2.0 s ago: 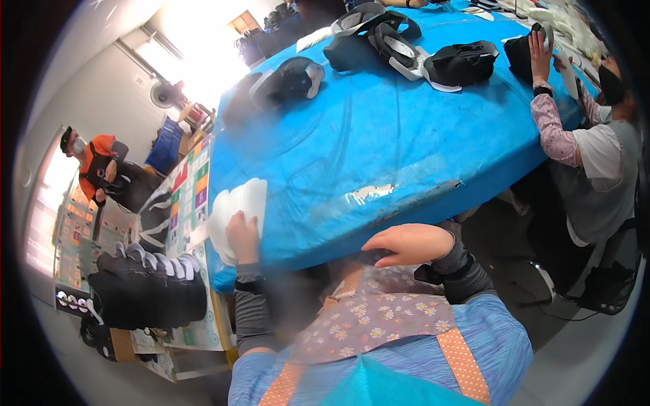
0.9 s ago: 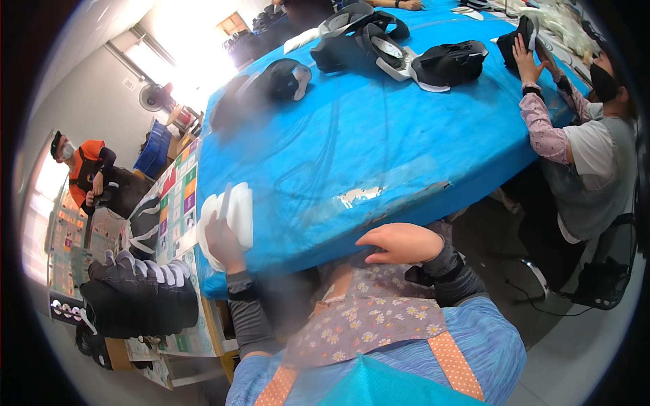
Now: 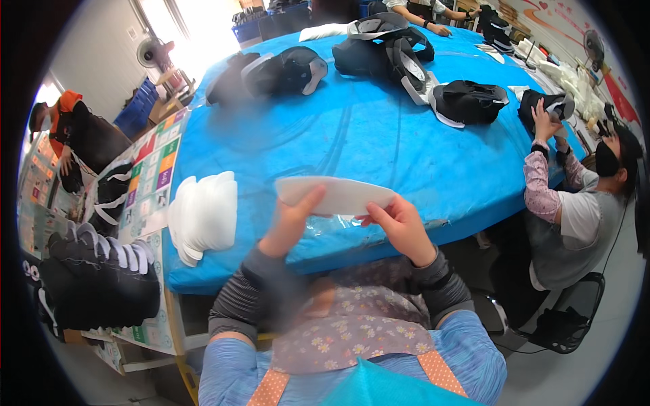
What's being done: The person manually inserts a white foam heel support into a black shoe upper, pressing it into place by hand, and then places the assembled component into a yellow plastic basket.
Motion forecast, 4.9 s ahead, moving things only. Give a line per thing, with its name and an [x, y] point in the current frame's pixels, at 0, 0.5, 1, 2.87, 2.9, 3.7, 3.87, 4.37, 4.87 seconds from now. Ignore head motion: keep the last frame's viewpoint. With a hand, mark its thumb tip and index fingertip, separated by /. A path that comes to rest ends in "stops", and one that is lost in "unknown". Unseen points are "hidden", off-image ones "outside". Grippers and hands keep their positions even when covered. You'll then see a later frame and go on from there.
white foam heel support: [335, 196] [295, 176] [295, 184] [287, 195] [287, 196] [283, 244] [305, 228] [330, 224] [400, 200]
black shoe upper: [288, 72] [288, 72] [288, 72] [368, 138] [373, 144] [338, 182] stops
loose pile of black shoe uppers: [384, 51] [384, 51] [406, 37] [423, 56] stops
left hand: [319, 190]/[328, 183] [287, 176]/[289, 171] [284, 178]/[281, 177] [259, 194]/[265, 181] [259, 198]/[265, 182] [247, 236]/[253, 203] [281, 234]/[280, 205] [328, 245]/[336, 216] [279, 196]/[296, 169]
right hand: [370, 207]/[363, 202] [356, 100]/[348, 96] [401, 57]/[398, 49] [394, 117]/[402, 109] [401, 125]/[408, 112] [343, 244]/[321, 234] [334, 235]/[325, 222] [317, 265]/[338, 214] [402, 224]/[405, 188]

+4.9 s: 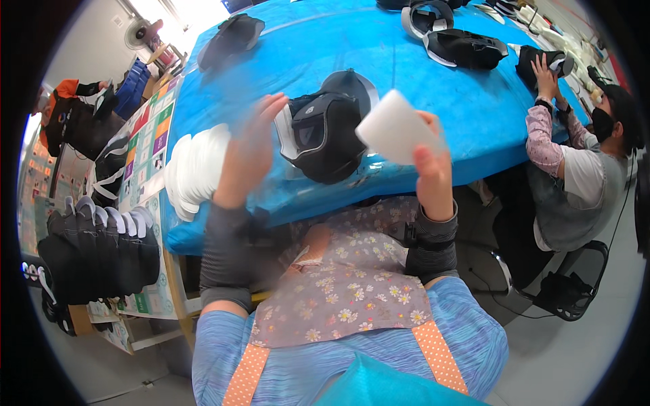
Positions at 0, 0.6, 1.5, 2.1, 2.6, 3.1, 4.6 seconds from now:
white foam heel support: [394, 128] [466, 131] [318, 155] [271, 157] [264, 158] [263, 158] [260, 146]
black shoe upper: [324, 129] [275, 107] [309, 200] [304, 178] [312, 180] [311, 179] [306, 182]
left hand: [271, 136]/[286, 105] [201, 114]/[218, 108] [286, 163]/[280, 115] [253, 146]/[271, 120] [252, 148]/[272, 121] [248, 147]/[274, 124] [270, 144]/[270, 131]
right hand: [397, 150]/[400, 119] [469, 161]/[454, 119] [333, 185]/[328, 136] [283, 201]/[309, 160] [279, 195]/[303, 162] [281, 197]/[303, 163] [269, 191]/[296, 155]

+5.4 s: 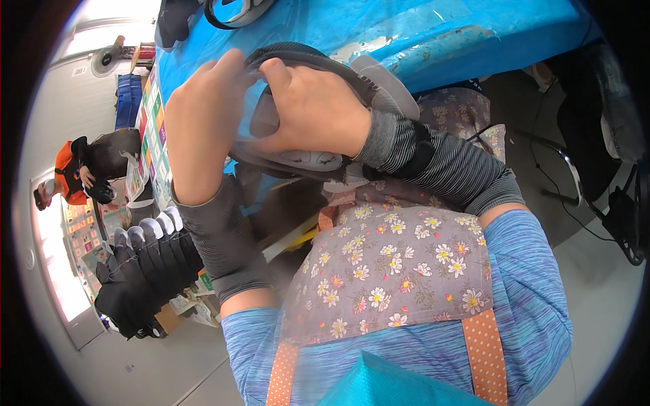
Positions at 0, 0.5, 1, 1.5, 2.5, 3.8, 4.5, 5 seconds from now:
white foam heel support: [227, 106] [230, 112] [227, 91] [225, 90] hidden hidden hidden hidden
black shoe upper: [305, 114] [304, 106] [304, 101] [301, 101] [303, 126] [303, 120] [298, 120] [298, 117]
left hand: [247, 77]/[230, 71] [230, 65]/[227, 69] [188, 104]/[224, 58] [184, 114]/[216, 66] [226, 133]/[218, 111] [238, 84]/[232, 81] [233, 106]/[226, 97] [235, 109]/[226, 109]
right hand: [258, 141]/[274, 81] [267, 136]/[265, 111] [269, 127]/[255, 122] [269, 143]/[247, 135] [243, 72]/[237, 63] [268, 58]/[259, 54] [283, 54]/[272, 51] [291, 57]/[286, 55]

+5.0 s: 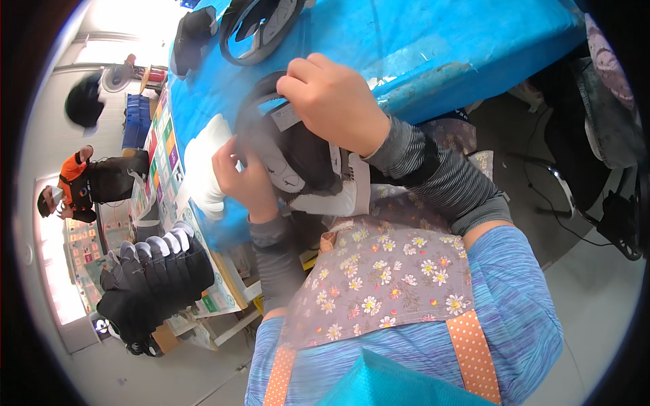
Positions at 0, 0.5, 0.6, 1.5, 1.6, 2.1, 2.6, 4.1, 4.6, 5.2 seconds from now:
black shoe upper: [303, 150] [307, 161] [311, 159] [337, 157] [337, 155] [331, 156] [330, 160] [331, 150] [315, 155] [202, 171]
left hand: [247, 140]/[240, 140] [256, 162]/[247, 157] [261, 153]/[250, 145] [273, 135]/[267, 128] [277, 132]/[268, 126] [273, 129]/[265, 125] [273, 118]/[266, 113] [293, 145]/[265, 130] [265, 140]/[262, 138] [200, 192]/[171, 183]
right hand: [299, 97]/[295, 95] [308, 96]/[311, 92] [309, 94]/[312, 88] [326, 72]/[331, 63] [326, 74]/[331, 65] [315, 77]/[320, 72] [302, 85]/[307, 79] [327, 86]/[333, 66] [323, 107]/[329, 101] [234, 181]/[233, 165]

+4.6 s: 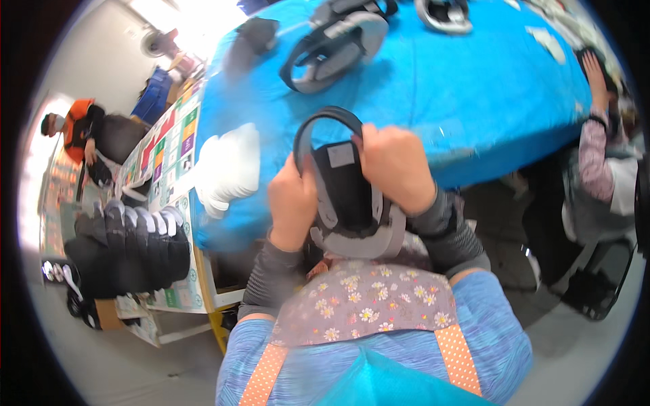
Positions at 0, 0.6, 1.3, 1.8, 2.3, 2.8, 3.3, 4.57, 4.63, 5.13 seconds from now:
black shoe upper: [345, 185] [254, 160] [260, 192] [182, 234] [67, 251] [82, 248] hidden [136, 104] [129, 115] [106, 198]
nested stack of black shoe uppers: [128, 254] [128, 254] [128, 254] [128, 254] [128, 254] [128, 254] [142, 226] [162, 167] [159, 172] [159, 241]
left hand: [310, 157]/[304, 155] [248, 173]/[224, 153] [215, 201]/[214, 185] [191, 291]/[163, 289] [104, 252]/[85, 271] [66, 294]/[59, 287] [54, 226]/[61, 212] [155, 248]/[157, 236] [155, 254]/[156, 244] [186, 332]/[179, 311]
right hand: [365, 149]/[372, 146] [287, 176]/[291, 164] [324, 148]/[325, 165] [247, 216]/[204, 148] [58, 274]/[45, 260] [69, 274]/[62, 243] [66, 231]/[66, 196] [107, 137]/[117, 119] [107, 152]/[112, 136] [139, 123]/[116, 137]

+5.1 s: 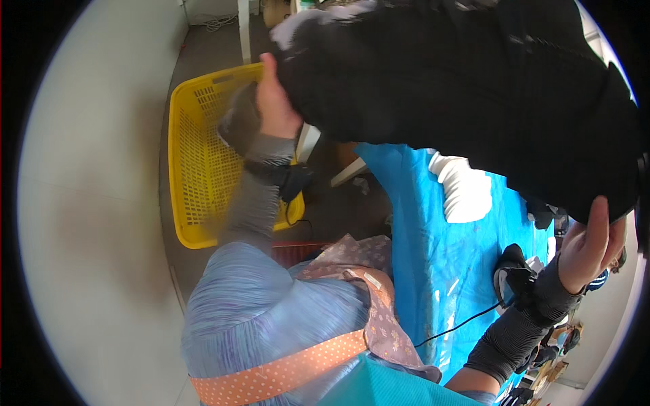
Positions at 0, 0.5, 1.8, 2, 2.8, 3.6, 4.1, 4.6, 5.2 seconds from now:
black shoe upper: [579, 132] [235, 62] [174, 122] [173, 117] [173, 117] [173, 117] [173, 117] hidden hidden
nested stack of black shoe uppers: [447, 86] [175, 86] [202, 129] [203, 136] stops
left hand: [263, 56]/[296, 49] [161, 148]/[180, 130] [165, 139]/[160, 140] [223, 166]/[225, 162] [377, 269]/[377, 269] [301, 255]/[291, 254] [300, 244]/[301, 243] [417, 242]/[418, 243] [452, 247]/[459, 248]
right hand: [588, 211]/[599, 192] [245, 99]/[211, 54] [429, 259]/[424, 228] [439, 279]/[438, 251] [439, 341]/[447, 328] [439, 337]/[447, 325] [430, 333]/[445, 321] [432, 329]/[444, 319] [527, 294]/[532, 287]

